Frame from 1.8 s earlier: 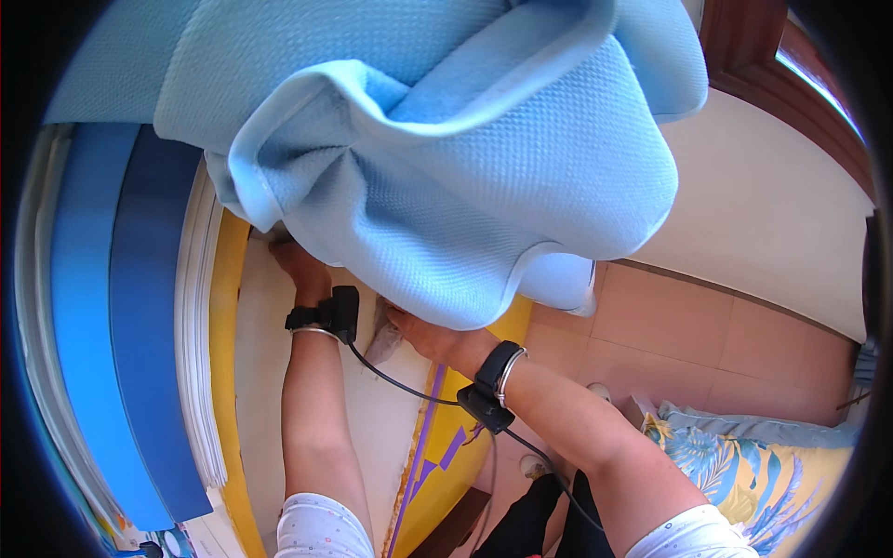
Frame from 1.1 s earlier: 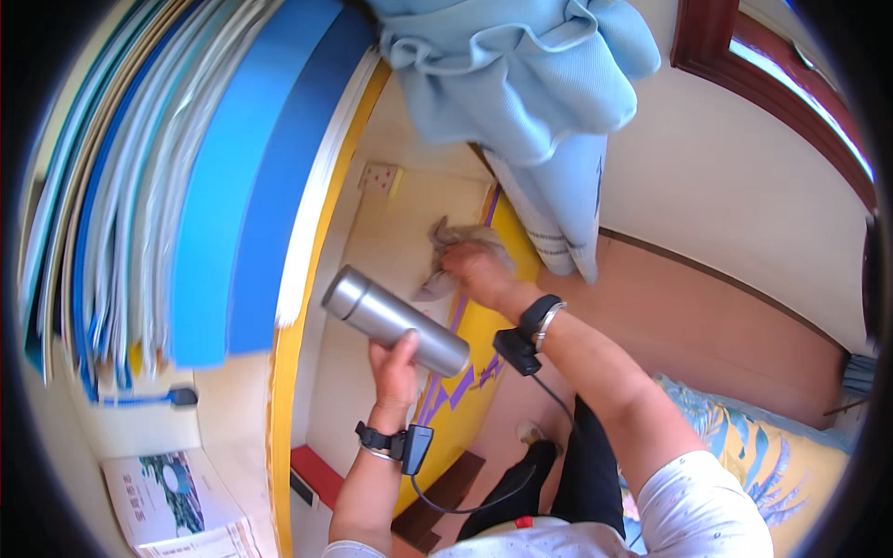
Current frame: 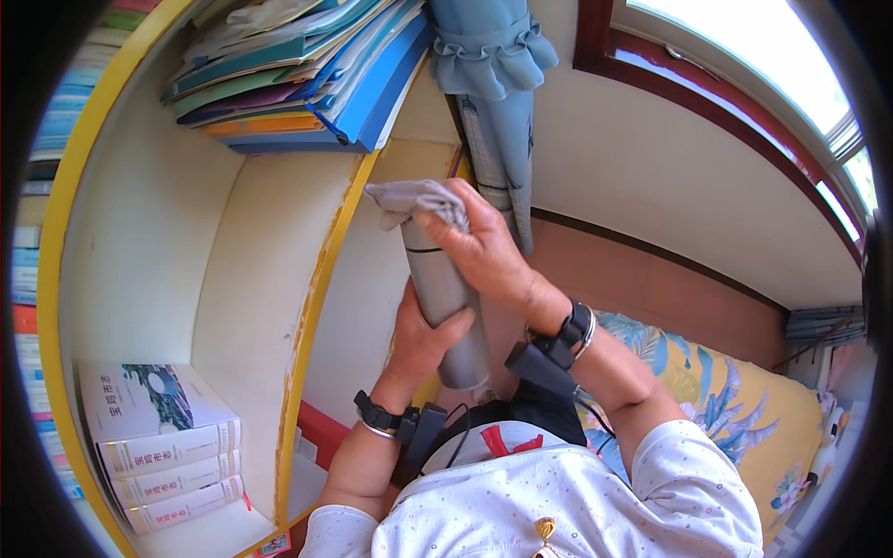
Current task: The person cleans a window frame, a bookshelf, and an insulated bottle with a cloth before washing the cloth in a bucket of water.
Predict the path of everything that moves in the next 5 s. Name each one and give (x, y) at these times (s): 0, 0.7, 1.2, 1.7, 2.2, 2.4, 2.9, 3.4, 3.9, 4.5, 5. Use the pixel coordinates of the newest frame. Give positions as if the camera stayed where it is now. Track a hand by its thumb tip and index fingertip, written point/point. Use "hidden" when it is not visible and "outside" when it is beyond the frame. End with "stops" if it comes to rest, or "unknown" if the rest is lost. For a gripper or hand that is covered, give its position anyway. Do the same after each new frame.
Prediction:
silver insulated bottle: (444, 296) (356, 278) (417, 337) (418, 332) (324, 264) (332, 268) (410, 342) (392, 302) (332, 246) (432, 301) (439, 297)
gray cleaning cloth: (419, 204) (475, 307) (415, 271) (407, 243) (379, 311) (388, 327) (419, 247) (399, 249) (380, 318) (436, 191) (464, 235)
left hand: (467, 310)/(448, 269) (356, 308)/(362, 255) (384, 345)/(410, 282) (373, 333)/(420, 279) (293, 291)/(332, 240) (305, 307)/(355, 251) (340, 327)/(485, 329) (359, 309)/(400, 263) (311, 298)/(342, 247) (364, 316)/(466, 312) (400, 304)/(451, 281)
right hand: (419, 223)/(420, 201) (480, 371)/(431, 331) (372, 325)/(357, 200) (346, 179)/(326, 174) (365, 355)/(338, 289) (380, 382)/(364, 263) (376, 170)/(349, 169) (353, 173)/(340, 174) (376, 363)/(345, 260) (403, 99)/(356, 138) (452, 154)/(422, 150)

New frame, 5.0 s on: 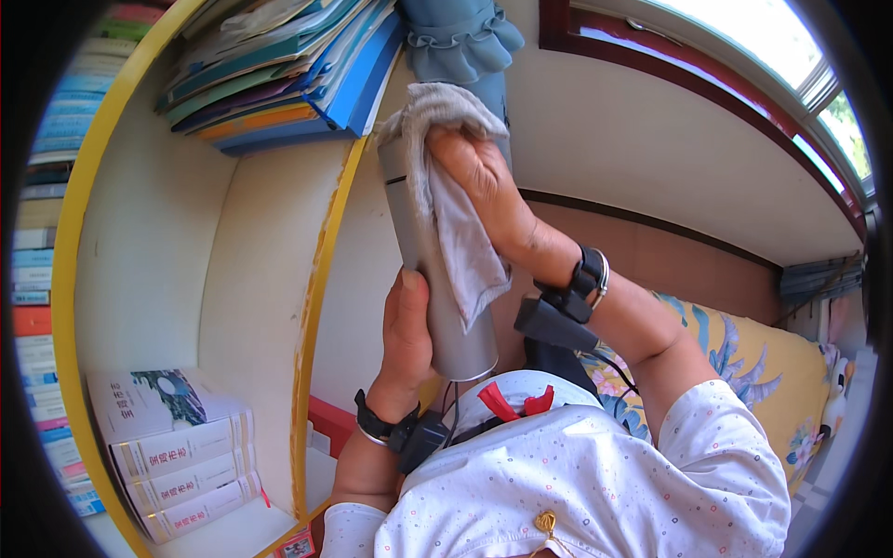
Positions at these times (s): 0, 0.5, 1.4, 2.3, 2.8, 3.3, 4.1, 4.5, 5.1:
silver insulated bottle: (433, 262) (427, 209) (403, 182) (350, 132) (346, 140) (346, 140) (346, 140) (346, 140) hidden
gray cleaning cloth: (449, 195) (484, 258) (529, 260) (519, 245) (475, 202) (390, 174) (355, 215) (353, 219) (362, 310)
left hand: (397, 268)/(443, 248) (451, 252)/(417, 217) (419, 197)/(397, 185) (346, 126)/(330, 127) (349, 165)/(333, 164) (375, 333)/(350, 329) (342, 198)/(329, 198) (340, 208)/(325, 205) (314, 324)/(297, 324)
right hand: (432, 126)/(406, 127) (463, 277)/(448, 234) (531, 263)/(516, 243) (519, 250)/(507, 242) (471, 212)/(462, 202) (383, 187)/(384, 156) (348, 219)/(337, 207) (335, 235)/(325, 215) (328, 339)/(311, 323)

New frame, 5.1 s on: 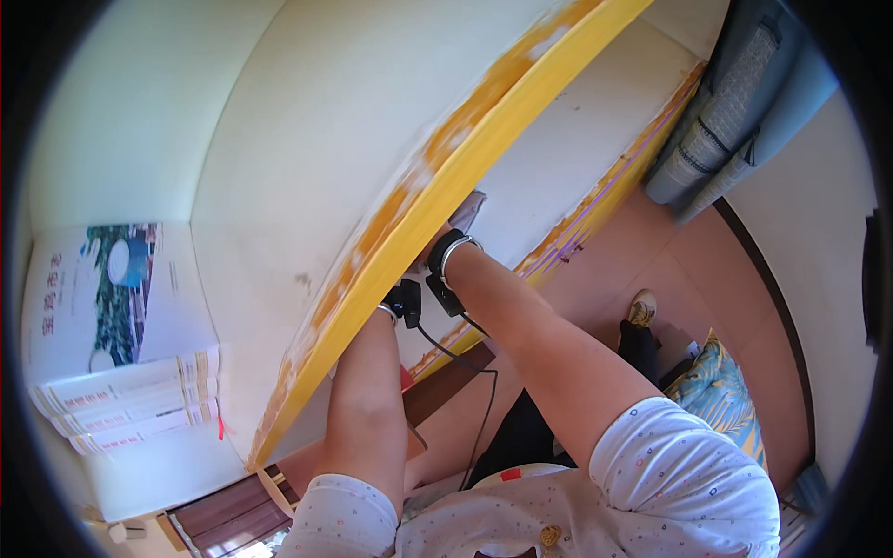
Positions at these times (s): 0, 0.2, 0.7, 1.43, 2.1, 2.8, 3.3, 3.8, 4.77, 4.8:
gray cleaning cloth: (465, 213) (454, 230) (458, 261) (543, 185) (507, 236) (471, 284) (604, 160) (480, 283) (362, 313) (359, 307)
left hand: (393, 202)/(372, 189) (384, 230)/(365, 217) (442, 253)/(422, 242) (462, 170)/(460, 158) (376, 263)/(372, 251) (453, 288)/(430, 282) (565, 157)/(542, 143) (475, 303)/(460, 280) (413, 382)/(384, 359) (410, 383)/(382, 361)
right hand: (400, 233)/(388, 199) (380, 261)/(371, 228) (455, 288)/(433, 261) (473, 206)/(460, 175) (393, 279)/(383, 261) (476, 307)/(457, 293) (563, 200)/(548, 160) (483, 305)/(465, 293) (332, 296)/(328, 265) (328, 295)/(325, 268)

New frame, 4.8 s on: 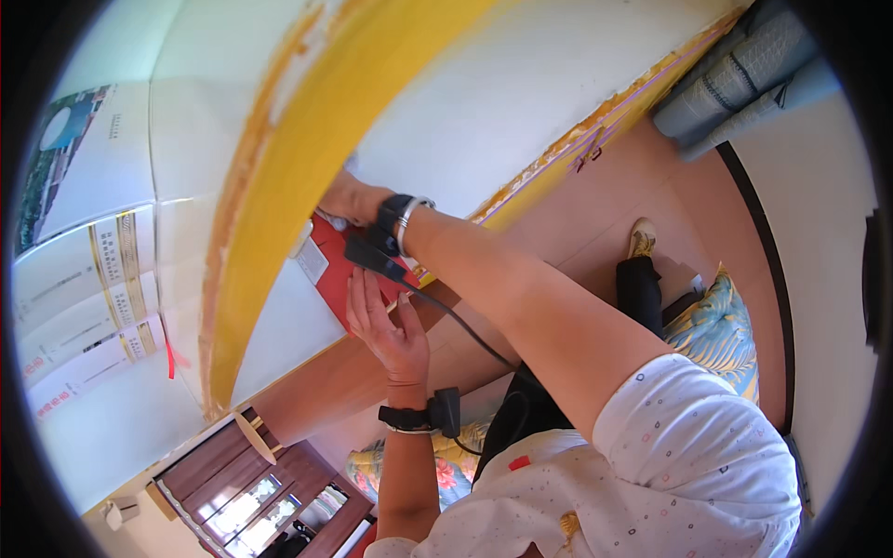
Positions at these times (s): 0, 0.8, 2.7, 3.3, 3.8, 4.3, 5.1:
gray cleaning cloth: (332, 216) hidden (478, 158) (607, 35) (642, 66) (731, 173) (536, 291)
left hand: (399, 299)/(364, 272) (384, 311)/(353, 294) (438, 304)/(438, 289) (505, 217)/(507, 199) (612, 147)/(608, 139) (720, 189)/(710, 194) (533, 285)/(509, 262)
right hand: (296, 204)/(292, 174) (271, 197)/(281, 172) (476, 204)/(458, 192) (622, 53)/(611, 38) (652, 74)/(643, 73) (727, 148)/(707, 149) (508, 246)/(498, 264)

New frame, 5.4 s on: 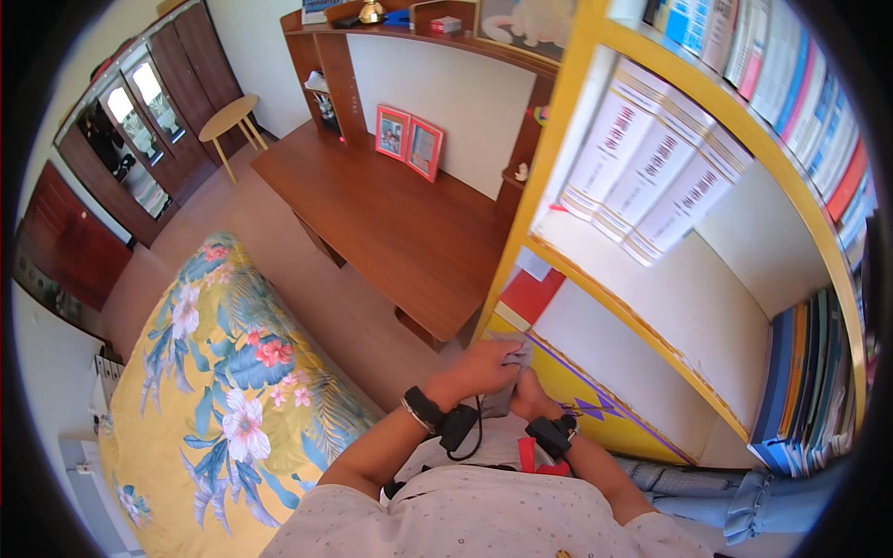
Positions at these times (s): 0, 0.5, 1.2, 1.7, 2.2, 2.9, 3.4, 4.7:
gray cleaning cloth: (513, 356) (389, 302) (337, 257) (352, 201) (394, 157) (557, 107) (476, 61) (462, 62)
left hand: (518, 364)/(521, 349) (414, 330)/(424, 310) (352, 279)/(356, 259) (358, 221)/(368, 214) (374, 180)/(385, 172) (453, 64)/(464, 43) (450, 63)/(466, 45) (401, 73)/(411, 64)
right hand: (507, 354)/(490, 347) (397, 336)/(391, 322) (343, 287)/(339, 280) (359, 232)/(358, 229) (376, 163)/(392, 148) (562, 88)/(566, 88) (470, 54)/(477, 44) (456, 56)/(462, 42)

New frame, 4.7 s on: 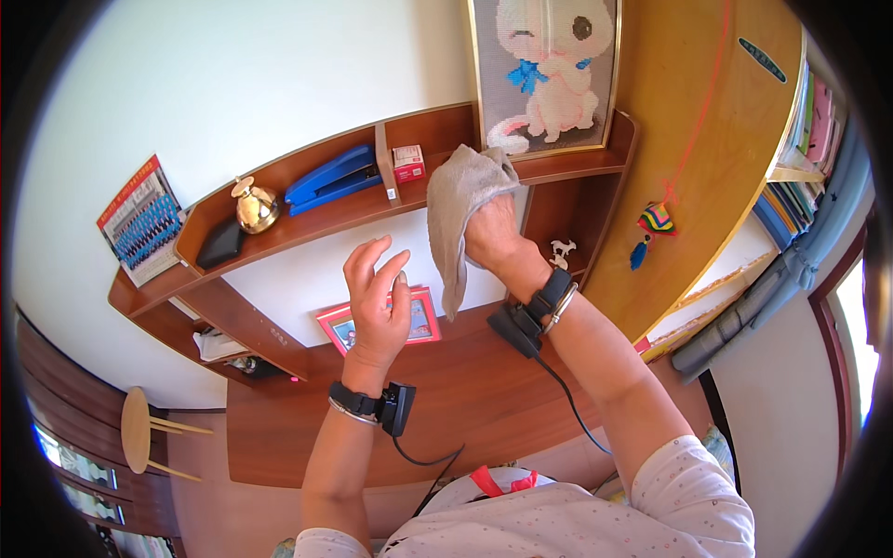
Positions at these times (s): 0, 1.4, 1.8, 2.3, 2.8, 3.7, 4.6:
gray cleaning cloth: (463, 206) (524, 210) (399, 186) (405, 217) (329, 235) (300, 256) (349, 235)
left hand: (397, 274)/(407, 252) (404, 290)/(410, 268) (381, 242)/(366, 206) (366, 245)/(368, 208) (306, 295)/(291, 267) (301, 332)/(290, 310) (306, 337)/(301, 316)
right hand: (442, 203)/(441, 179) (506, 203)/(501, 182) (376, 196)/(371, 164) (384, 228)/(364, 185) (314, 246)/(316, 240) (283, 263)/(277, 254) (335, 250)/(326, 233)

